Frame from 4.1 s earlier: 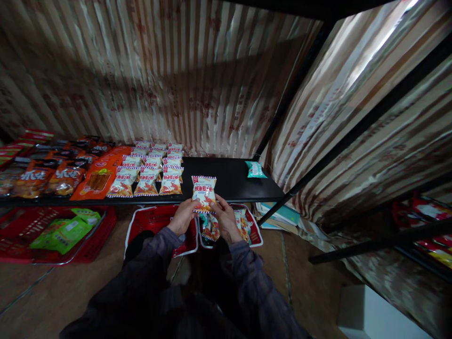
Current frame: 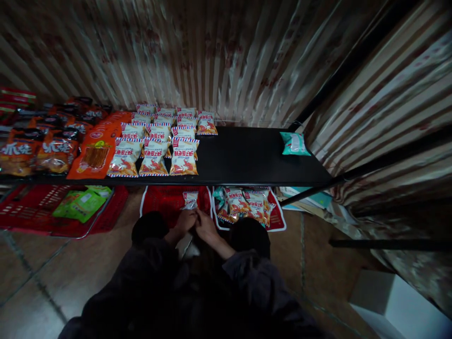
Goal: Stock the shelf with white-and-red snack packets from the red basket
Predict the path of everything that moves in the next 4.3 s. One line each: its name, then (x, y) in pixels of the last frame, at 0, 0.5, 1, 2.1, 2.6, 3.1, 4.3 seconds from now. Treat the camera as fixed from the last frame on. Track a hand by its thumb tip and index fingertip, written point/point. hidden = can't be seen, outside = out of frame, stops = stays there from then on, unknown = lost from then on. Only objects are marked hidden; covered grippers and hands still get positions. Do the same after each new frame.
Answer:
white-and-red snack packet: (190, 200) (190, 198) (192, 200) (199, 214) (205, 223) (208, 224) (205, 206)
right hand: (197, 221)/(191, 211) (192, 214)/(190, 208) (196, 203)/(196, 205) (205, 224)/(211, 214) (223, 202)/(221, 201) (222, 197)/(223, 196) (203, 227)/(203, 224)

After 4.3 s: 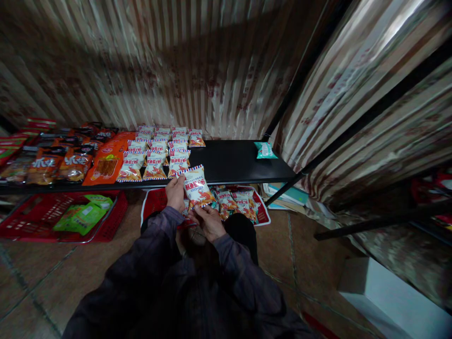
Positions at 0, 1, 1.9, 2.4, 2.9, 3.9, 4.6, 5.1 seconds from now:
white-and-red snack packet: (196, 188) (197, 194) (209, 190) (208, 191) (206, 186) (204, 204) (209, 195) (210, 195)
left hand: (186, 173)/(185, 178) (189, 176)/(187, 178) (204, 190)/(202, 187) (202, 192)/(196, 180) (205, 191)/(206, 184) (198, 185)/(197, 189) (204, 194)/(206, 192) (209, 201)/(209, 196)
right hand: (196, 207)/(197, 209) (210, 195)/(207, 191) (214, 192)/(215, 190) (213, 193)/(213, 188) (208, 200)/(211, 186) (213, 184)/(214, 187) (219, 176)/(220, 178) (219, 176)/(220, 178)

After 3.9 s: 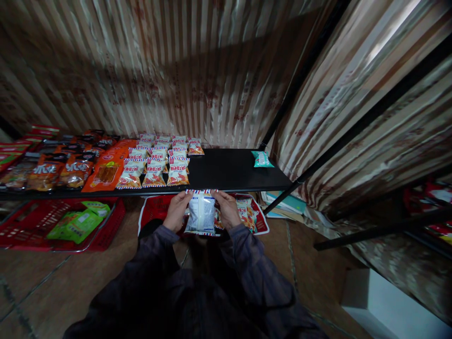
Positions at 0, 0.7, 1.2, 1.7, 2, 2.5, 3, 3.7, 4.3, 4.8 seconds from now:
white-and-red snack packet: (201, 212) (206, 202) (208, 203) (199, 196) (192, 192) (195, 191) (197, 194) (203, 194) (204, 198) (200, 204)
left hand: (196, 192)/(195, 197) (202, 202)/(204, 200) (207, 209)/(207, 204) (197, 203)/(195, 199) (190, 197)/(190, 196) (192, 197)/(191, 195) (196, 200)/(193, 194) (195, 200)/(198, 196) (191, 188)/(191, 190) (198, 189)/(196, 188)
right hand: (211, 192)/(211, 195) (217, 184)/(217, 186) (216, 184)/(217, 186) unknown

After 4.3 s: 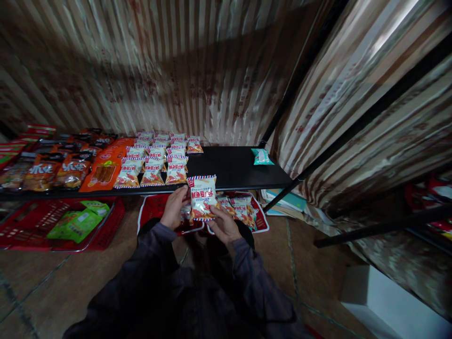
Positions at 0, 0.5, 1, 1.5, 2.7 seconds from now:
white-and-red snack packet: (203, 198) (199, 203) (198, 201) (200, 203) (211, 187)
left hand: (189, 187)/(190, 189) (196, 188)/(194, 187) (193, 183)/(192, 183) (197, 183)/(195, 186) (210, 187)/(205, 183)
right hand: (210, 208)/(209, 197) (206, 213)/(205, 201) (202, 216)/(205, 198) (204, 216)/(207, 199) (213, 200)/(218, 187)

